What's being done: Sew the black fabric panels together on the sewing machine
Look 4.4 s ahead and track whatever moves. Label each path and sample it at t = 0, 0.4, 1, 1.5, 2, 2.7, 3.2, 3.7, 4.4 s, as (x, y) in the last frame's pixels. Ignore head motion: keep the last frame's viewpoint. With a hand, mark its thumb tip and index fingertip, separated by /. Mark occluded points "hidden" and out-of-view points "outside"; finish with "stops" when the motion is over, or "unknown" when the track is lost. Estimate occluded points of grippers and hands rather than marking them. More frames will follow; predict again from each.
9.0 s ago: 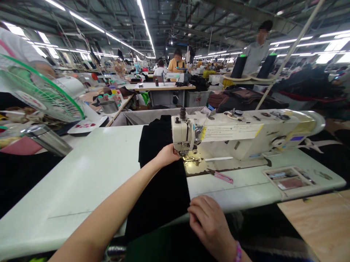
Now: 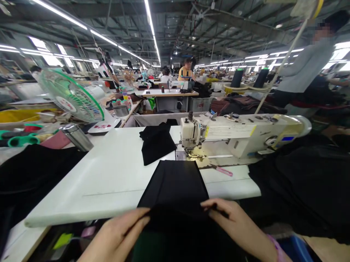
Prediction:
black fabric panel: (175, 200) (175, 186) (178, 186) (175, 184) (171, 186) (178, 183) (182, 181) (169, 159) (172, 180)
right hand: (208, 211)/(203, 213) (194, 166)/(196, 168) (203, 170)/(205, 167) (212, 169)/(213, 165) (212, 169)/(215, 166) (211, 168)/(213, 167) (210, 162)/(212, 163) (202, 171)/(204, 169) (204, 204)/(195, 203)

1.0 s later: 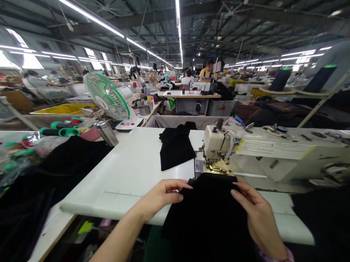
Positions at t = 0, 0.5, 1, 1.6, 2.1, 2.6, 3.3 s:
black fabric panel: (208, 216) (205, 215) (202, 219) (210, 216) (214, 212) (202, 183) (195, 198)
left hand: (184, 199)/(190, 190) (180, 178)/(183, 179) (177, 176)/(175, 178) (176, 175)/(166, 172) (175, 175)/(164, 175) (175, 142)/(162, 141) (201, 168)/(201, 168)
right hand: (232, 192)/(233, 186) (245, 193)/(244, 186) (246, 195)/(249, 189) (245, 194)/(246, 191) (245, 186)/(246, 186) (235, 197)/(236, 194) (230, 235)/(220, 232)

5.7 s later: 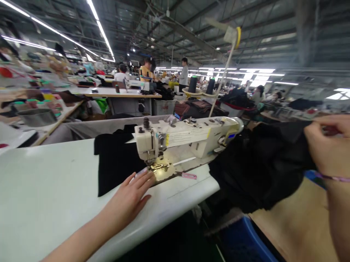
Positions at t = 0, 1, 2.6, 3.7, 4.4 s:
black fabric panel: (279, 151) (229, 236) (143, 243) (144, 222) (131, 236)
left hand: (148, 193)/(160, 180) (207, 217)/(223, 176) outside (105, 201)/(113, 194) (117, 195)/(120, 196)
right hand: (314, 123)/(309, 124) (203, 162)/(191, 172) (186, 229)/(189, 239) (177, 185)/(179, 181) (158, 187)/(158, 180)

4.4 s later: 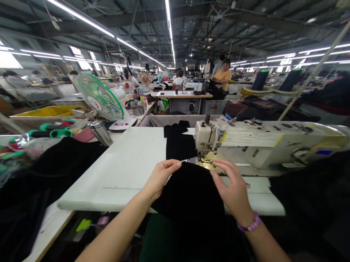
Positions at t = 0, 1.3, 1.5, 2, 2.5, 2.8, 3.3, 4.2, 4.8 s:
black fabric panel: (190, 195) (182, 196) (186, 207) (186, 206) (188, 207) (191, 200) (186, 198) (189, 197) (191, 196)
left hand: (183, 164)/(183, 166) (170, 167)/(174, 165) (188, 191)/(193, 178) (188, 184)/(192, 176) (187, 183)/(192, 177) (166, 194)/(170, 173) (159, 186)/(165, 184) (173, 189)/(176, 182) (176, 181)/(181, 182)
right hand: (212, 171)/(212, 165) (202, 184)/(202, 173) (200, 181)/(200, 167) (199, 179)/(198, 164) (194, 180)/(190, 175) (204, 175)/(201, 173) (202, 168)/(201, 163) (200, 166)/(199, 160) (198, 173)/(194, 161)

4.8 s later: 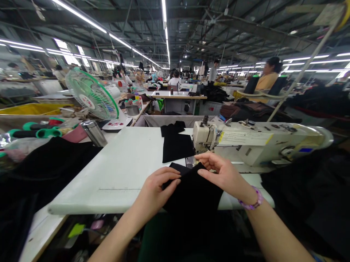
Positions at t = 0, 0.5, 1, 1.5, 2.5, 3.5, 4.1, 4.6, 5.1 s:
black fabric panel: (193, 193) (194, 196) (193, 195) (192, 195) (192, 196) (191, 196) (192, 195) (191, 196) (180, 196)
left hand: (178, 179)/(182, 180) (178, 179)/(182, 177) (184, 177)/(188, 173) (185, 177)/(188, 177) (183, 175)/(189, 171) (190, 172)/(190, 173) (188, 170)/(188, 171) (187, 168)/(187, 173) (177, 166)/(173, 164)
right hand: (199, 171)/(194, 159) (195, 174)/(192, 174) (193, 174)/(191, 175) (195, 173)/(194, 171) (196, 167)/(197, 169) (192, 170)/(192, 168) (190, 170)/(191, 169) (190, 169)/(192, 169) (193, 191)/(194, 193)

